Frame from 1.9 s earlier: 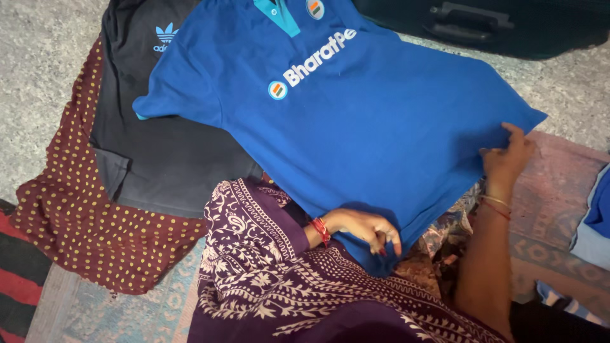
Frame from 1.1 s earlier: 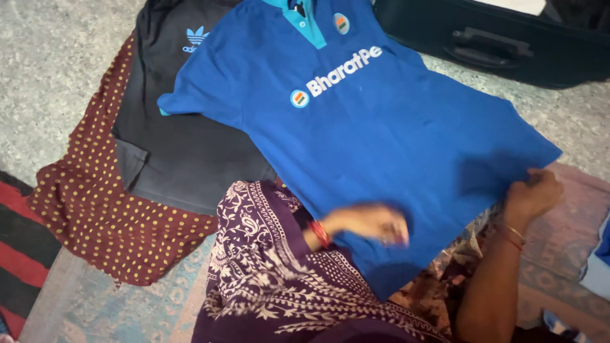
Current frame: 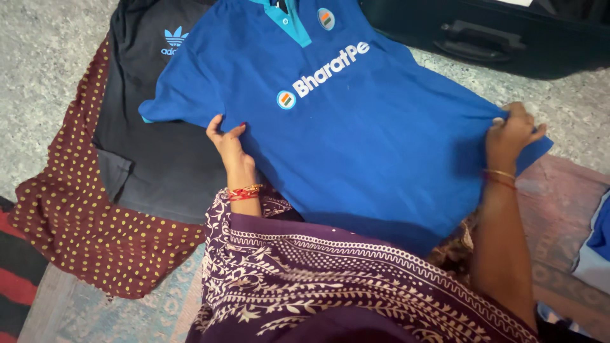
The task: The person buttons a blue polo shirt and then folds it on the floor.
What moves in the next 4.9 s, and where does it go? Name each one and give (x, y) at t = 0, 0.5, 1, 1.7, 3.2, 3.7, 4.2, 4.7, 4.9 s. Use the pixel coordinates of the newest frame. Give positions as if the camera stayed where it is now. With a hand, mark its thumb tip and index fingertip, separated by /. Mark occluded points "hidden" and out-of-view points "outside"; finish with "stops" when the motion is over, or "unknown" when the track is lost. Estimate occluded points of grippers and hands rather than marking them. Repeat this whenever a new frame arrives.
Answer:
blue BharatPe polo shirt: (355, 131) (391, 144) (413, 154) (408, 154) stops
left hand: (243, 128)/(219, 116) (241, 157)/(244, 147) (315, 91)/(317, 85) (327, 112)/(326, 84) (324, 94)/(324, 97) (324, 97)/(325, 95) stops
right hand: (501, 124)/(502, 117) (573, 174)/(578, 170) (440, 114)/(450, 102) (335, 97)/(340, 90) (333, 96)/(336, 93) (334, 96)/(336, 95) (335, 94)/(334, 90) (331, 94)/(333, 90) (330, 96)/(331, 92)

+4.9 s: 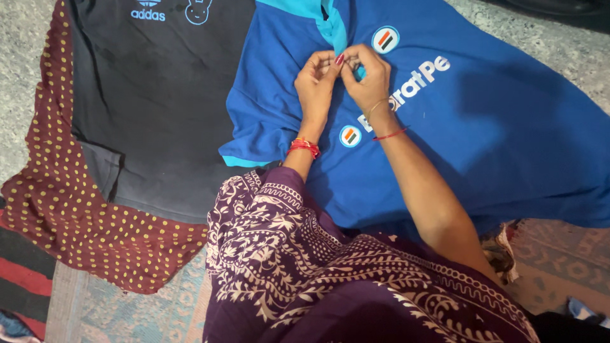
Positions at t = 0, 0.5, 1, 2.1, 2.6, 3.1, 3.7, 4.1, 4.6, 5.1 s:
left hand: (337, 60)/(338, 55) (334, 61)/(333, 62) (335, 65)/(326, 52) (337, 63)/(329, 53) (351, 72)/(353, 65) (337, 55)/(341, 50) (334, 56)/(334, 56) (335, 55)/(336, 57) (337, 55)/(337, 57) (336, 54)/(337, 52)
right hand: (344, 62)/(346, 57) (341, 62)/(348, 58) (341, 65)/(345, 63) (351, 52)/(349, 57) (352, 49)/(355, 36) (363, 53)/(361, 52) (351, 55)/(356, 41) (371, 40)/(371, 32) (356, 59)/(367, 37) (365, 35)/(371, 36)

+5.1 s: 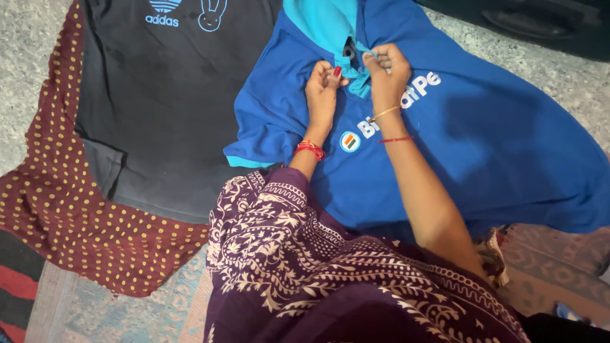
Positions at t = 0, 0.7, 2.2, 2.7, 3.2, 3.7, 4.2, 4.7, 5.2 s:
left hand: (337, 70)/(338, 69) (342, 70)/(339, 69) (346, 69)/(345, 73) (345, 67)/(344, 72) (348, 69)/(347, 75) (351, 66)/(349, 74) (348, 67)/(346, 73) (334, 68)/(337, 71) (348, 68)/(344, 74)
right hand: (365, 55)/(371, 56) (355, 77)/(361, 73) (358, 78)/(361, 69) (354, 79)/(356, 74) (356, 77)/(360, 73) (355, 76)/(357, 72) (351, 77)/(353, 73) (347, 79)/(350, 76) (352, 78)/(356, 75)

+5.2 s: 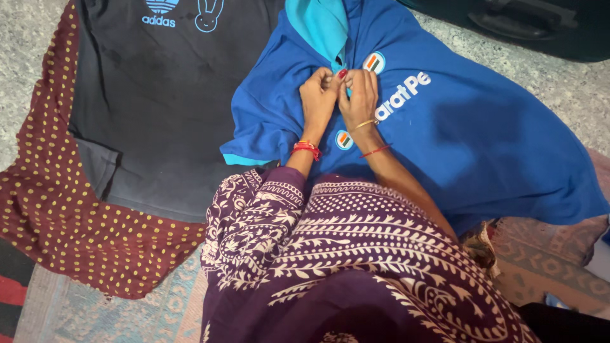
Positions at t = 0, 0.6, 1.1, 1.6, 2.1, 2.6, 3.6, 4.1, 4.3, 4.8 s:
blue BharatPe polo shirt: (421, 133) (421, 134) (419, 134) (419, 132) (420, 133) (419, 133) (417, 138) (416, 143) (418, 147) (414, 148)
left hand: (339, 73)/(335, 79) (330, 74)/(329, 78) (330, 71)/(333, 81) (331, 70)/(335, 77) (331, 74)/(331, 75) (332, 78)/(330, 76) (324, 79)/(323, 73) (333, 106)/(329, 98) (334, 108)/(331, 100) (298, 78)/(285, 65)
right hand: (343, 83)/(347, 79) (338, 85)/(342, 84) (339, 80)/(344, 78) (350, 75)/(355, 68) (338, 79)/(344, 71) (339, 82)/(344, 72) (332, 82)/(346, 68) (331, 85)/(352, 60) (327, 73)/(346, 49) (304, 128)/(297, 111)

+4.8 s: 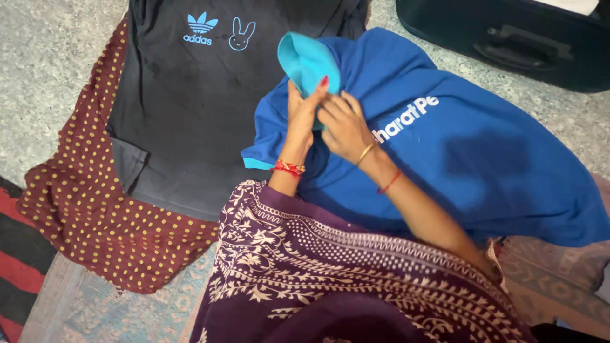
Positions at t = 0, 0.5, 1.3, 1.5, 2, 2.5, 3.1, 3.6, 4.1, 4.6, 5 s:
left hand: (322, 84)/(310, 72) (323, 95)/(329, 83) (332, 91)/(315, 81) (342, 102)/(322, 77) (348, 99)/(338, 83) (339, 98)/(339, 103) (332, 101)/(339, 92) (334, 103)/(339, 90) (322, 108)/(332, 93) (336, 95)/(339, 89) (333, 93)/(336, 87)
right hand: (324, 130)/(319, 113) (321, 121)/(339, 88) (420, 97)/(423, 85) (404, 104)/(421, 87) (401, 104)/(404, 96) (421, 98)/(416, 101) (424, 114)/(416, 113) (446, 109)/(437, 108) (449, 120)/(447, 120) (444, 119)/(445, 122) (435, 121)/(439, 123)

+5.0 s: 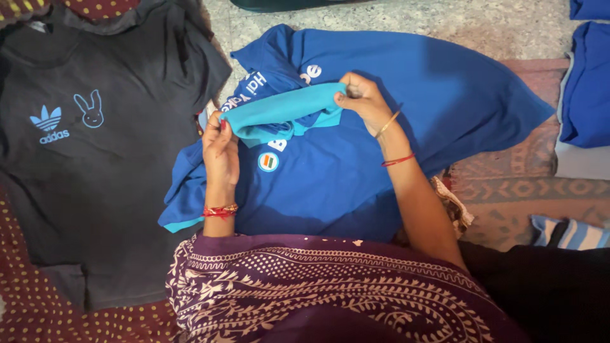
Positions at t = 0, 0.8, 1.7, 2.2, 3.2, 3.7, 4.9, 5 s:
left hand: (227, 122)/(228, 114) (225, 121)/(226, 118) (222, 122)/(225, 117) (227, 118)/(226, 114) (247, 120)/(241, 97) (241, 112)/(244, 93) (254, 110)/(257, 97) (247, 108)/(248, 93)
right hand: (335, 95)/(340, 95) (343, 101)/(344, 99) (348, 102)/(348, 98) (339, 127)/(340, 120) (335, 112)/(342, 100) (347, 93)/(347, 84) (316, 109)/(317, 108) (323, 109)/(328, 104)

